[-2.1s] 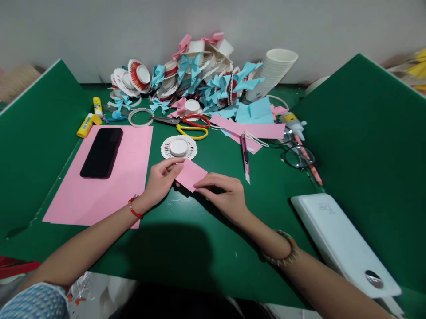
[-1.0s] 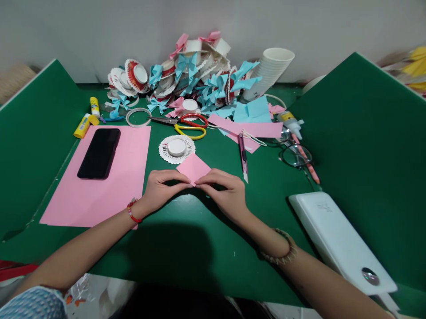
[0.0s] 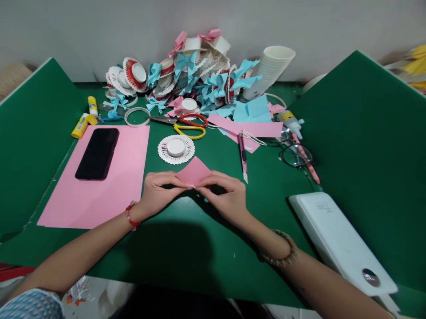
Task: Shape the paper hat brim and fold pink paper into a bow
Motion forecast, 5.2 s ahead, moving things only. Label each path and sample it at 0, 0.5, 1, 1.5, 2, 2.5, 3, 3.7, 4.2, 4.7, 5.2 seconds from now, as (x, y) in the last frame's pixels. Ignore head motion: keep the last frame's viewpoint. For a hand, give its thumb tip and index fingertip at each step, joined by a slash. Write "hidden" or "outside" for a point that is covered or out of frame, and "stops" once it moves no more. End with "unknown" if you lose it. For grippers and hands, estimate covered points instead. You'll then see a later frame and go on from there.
left hand: (191, 188)/(191, 189) (191, 188)/(186, 189) (192, 189)/(182, 190) (196, 187)/(177, 185) (196, 188)/(179, 184) (195, 183)/(178, 172) (194, 186)/(177, 175) (193, 186)/(177, 174) (194, 187)/(193, 181) (191, 185)/(193, 186) (191, 181)/(192, 179)
right hand: (196, 185)/(195, 190) (195, 187)/(194, 191) (196, 187)/(195, 192) (194, 184)/(195, 187) (194, 184)/(200, 188) (192, 185)/(215, 177) (194, 183)/(205, 172) (191, 188)/(201, 173) (192, 188)/(201, 173) (191, 188)/(201, 174) (192, 183)/(197, 184)

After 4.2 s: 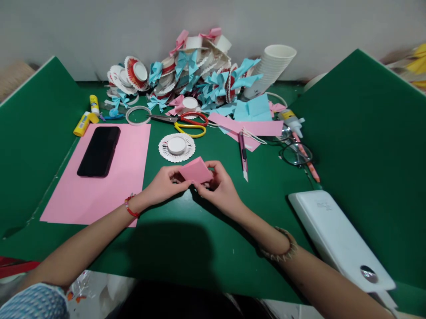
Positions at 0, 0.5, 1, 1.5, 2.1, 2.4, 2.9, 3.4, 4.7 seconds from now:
right hand: (192, 185)/(201, 170) (191, 185)/(201, 172) (193, 180)/(197, 181) (197, 179)/(198, 183) (195, 185)/(194, 183) (194, 188)/(193, 186) (196, 184)/(197, 183) (196, 186)/(193, 183) (197, 177)/(202, 181)

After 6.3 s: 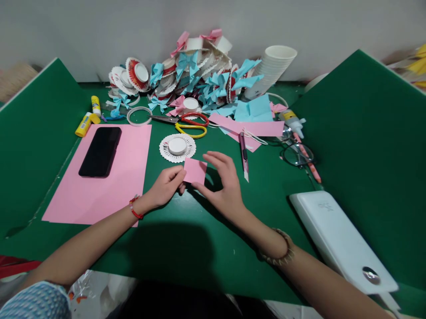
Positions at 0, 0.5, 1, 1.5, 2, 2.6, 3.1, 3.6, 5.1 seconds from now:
small pink paper square: (195, 172) (196, 178) (193, 182) (194, 184) (195, 181) (196, 180) (195, 178) (194, 182) (187, 174)
left hand: (188, 171)/(182, 185) (196, 183)/(188, 188) (193, 176)/(193, 175) (192, 182)/(193, 183) (192, 180)/(192, 182) (191, 180)/(193, 181) (189, 180)/(194, 180) (186, 184)/(190, 185) (191, 183)/(189, 181)
right hand: (193, 181)/(200, 158) (194, 181)/(195, 184) (198, 177)/(194, 165) (193, 183)/(190, 173) (196, 179)/(195, 173) (201, 177)/(201, 176) (201, 179)/(200, 179) (194, 183)/(194, 181) (201, 178)/(200, 182)

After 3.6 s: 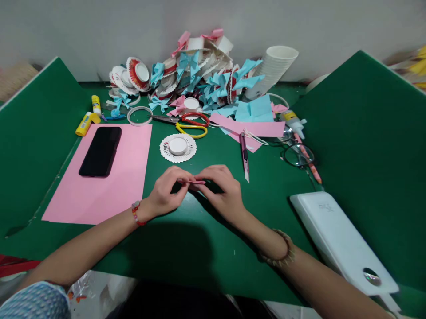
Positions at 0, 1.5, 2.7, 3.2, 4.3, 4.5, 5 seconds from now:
small pink paper square: (194, 183) (187, 174) (187, 183) (189, 184) (199, 168) stops
left hand: (187, 184)/(190, 185) (191, 183)/(189, 181) (196, 185)/(192, 185) (189, 182)/(191, 184) (191, 184)/(194, 184) (193, 185)/(196, 185) (195, 183)/(187, 184)
right hand: (194, 183)/(195, 181) (202, 178)/(201, 182) (200, 182)/(198, 186) (200, 189)/(197, 194) (201, 185)/(196, 185) (198, 186)/(196, 185) (196, 183)/(202, 184)

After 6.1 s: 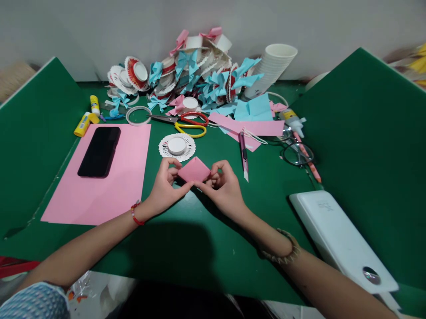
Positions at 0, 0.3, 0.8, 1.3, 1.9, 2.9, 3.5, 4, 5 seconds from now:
small pink paper square: (194, 170) (192, 169) (198, 178) (201, 189) (191, 199) (190, 193) (196, 192) (192, 188) (195, 180)
left hand: (195, 183)/(180, 169) (194, 181)/(182, 166) (188, 179)/(178, 165) (193, 181)/(193, 184) (192, 186)/(192, 192) (193, 183)/(189, 184) (196, 184)/(193, 186) (192, 180)/(193, 183) (192, 185)/(194, 186)
right hand: (193, 182)/(212, 176) (193, 181)/(203, 177) (198, 180)/(200, 168) (200, 179)/(198, 183) (198, 188)/(197, 192) (200, 186)/(200, 187) (197, 178)/(195, 181) (198, 179)/(194, 175) (199, 183)/(193, 184)

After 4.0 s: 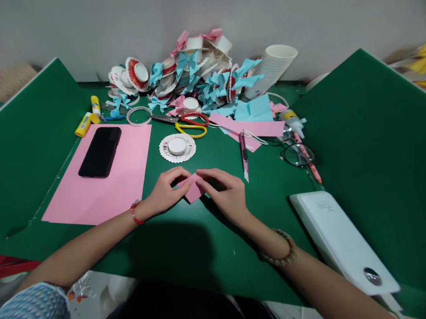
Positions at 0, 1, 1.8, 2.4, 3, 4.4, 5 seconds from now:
left hand: (193, 180)/(193, 183) (193, 186)/(195, 186) (196, 188)/(193, 193) (194, 181)/(193, 186) (189, 176)/(183, 191) (188, 180)/(188, 166) (184, 173)/(187, 178)
right hand: (199, 179)/(194, 175) (199, 183)/(194, 184) (201, 181)/(202, 187) (196, 179)/(196, 181) (201, 175)/(201, 177) (202, 179)/(198, 172) (204, 172)/(206, 174)

